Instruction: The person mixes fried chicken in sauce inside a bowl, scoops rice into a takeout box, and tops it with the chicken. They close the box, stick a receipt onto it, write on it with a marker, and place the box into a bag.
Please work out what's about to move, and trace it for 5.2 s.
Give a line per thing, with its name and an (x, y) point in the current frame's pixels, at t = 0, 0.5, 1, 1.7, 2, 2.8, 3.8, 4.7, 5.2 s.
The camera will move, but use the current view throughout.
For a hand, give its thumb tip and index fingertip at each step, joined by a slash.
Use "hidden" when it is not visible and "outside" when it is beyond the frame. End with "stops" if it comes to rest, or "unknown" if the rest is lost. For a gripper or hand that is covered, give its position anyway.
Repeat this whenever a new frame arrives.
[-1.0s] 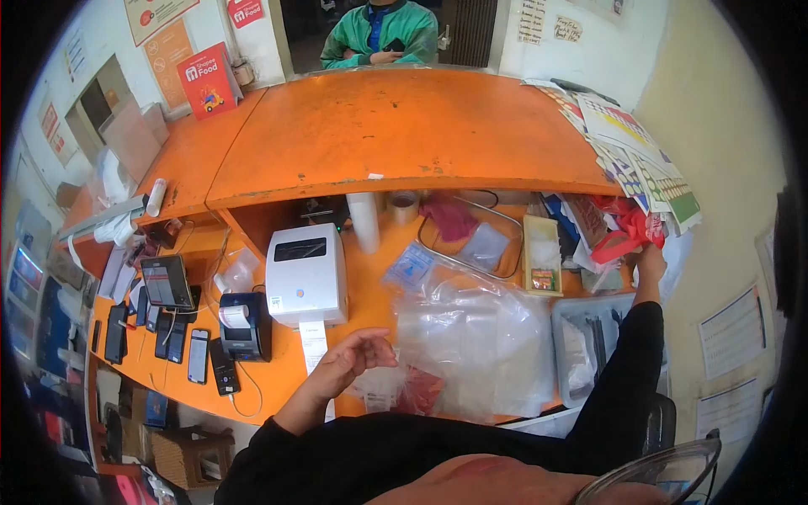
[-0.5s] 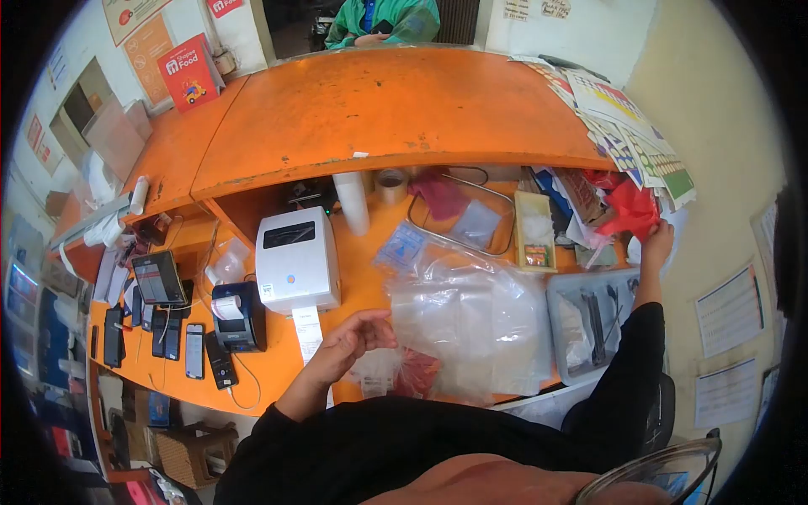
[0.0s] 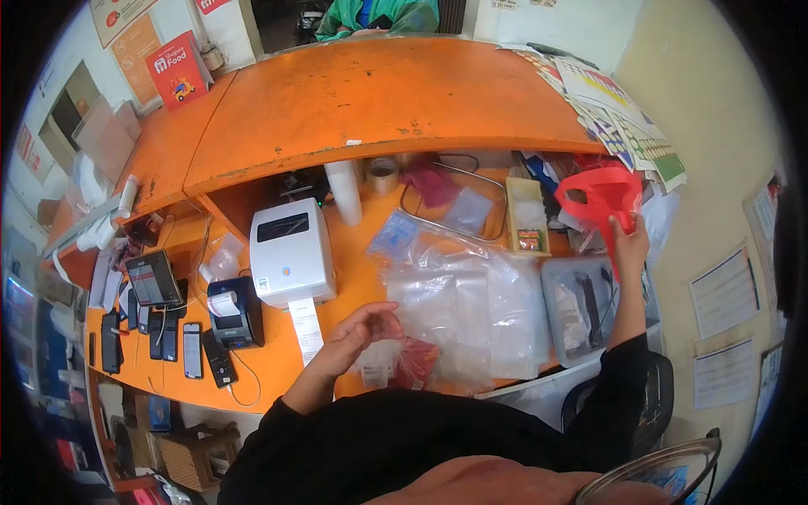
red fabric tote bag: (602, 199) (484, 297) (482, 323) (492, 358) (487, 374) (480, 362) (483, 330) (491, 354) (554, 411)
left hand: (358, 328)/(397, 307) (453, 333)/(460, 308) (449, 337)/(448, 317) (444, 349)/(451, 303) (472, 355)/(478, 330) (418, 357)/(435, 345) (469, 342)/(461, 298) (432, 322)/(442, 306) (504, 382)/(504, 372)
right hand: (620, 214)/(628, 219) (476, 346)/(490, 335) (495, 337)/(499, 323) (536, 322)/(537, 320) (506, 335)/(507, 328) (555, 338)/(525, 330) (480, 370)/(521, 306) (520, 345)/(535, 327) (533, 435)/(539, 425)

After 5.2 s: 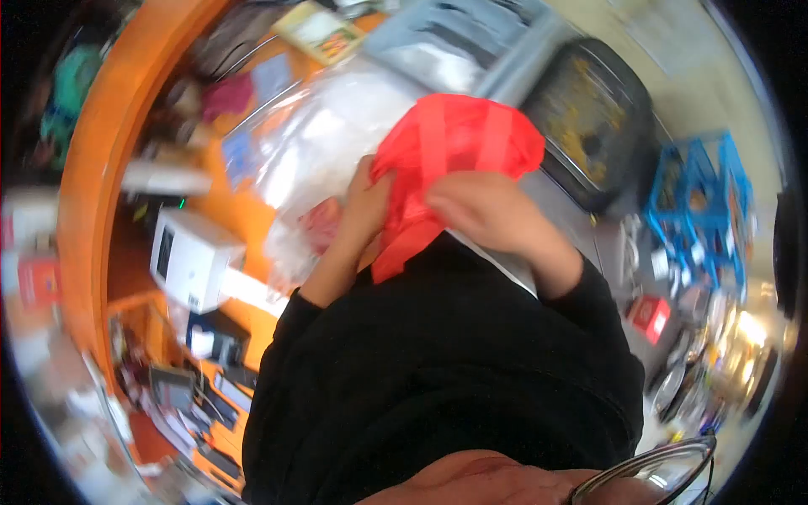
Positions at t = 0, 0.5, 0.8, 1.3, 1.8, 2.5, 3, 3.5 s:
red fabric tote bag: (452, 158) (603, 269) (684, 352) (681, 363) (677, 356) (694, 319) (618, 501) hidden
red takeout box: (649, 316) (649, 316) (664, 336) (686, 373) (630, 330) hidden hidden hidden
left hand: (392, 174)/(390, 164) (564, 235)/(556, 219) (654, 301)/(651, 289) (653, 315)/(647, 310) (650, 315)/(643, 308) (690, 366)/(695, 353) outside outside
right hand: (452, 203)/(447, 186) (650, 317)/(678, 280) (649, 336)/(669, 309) (687, 393)/(713, 377) (645, 355)/(667, 330) (679, 314)/(691, 290) (654, 311)/(658, 302) (316, 380)/(297, 381)

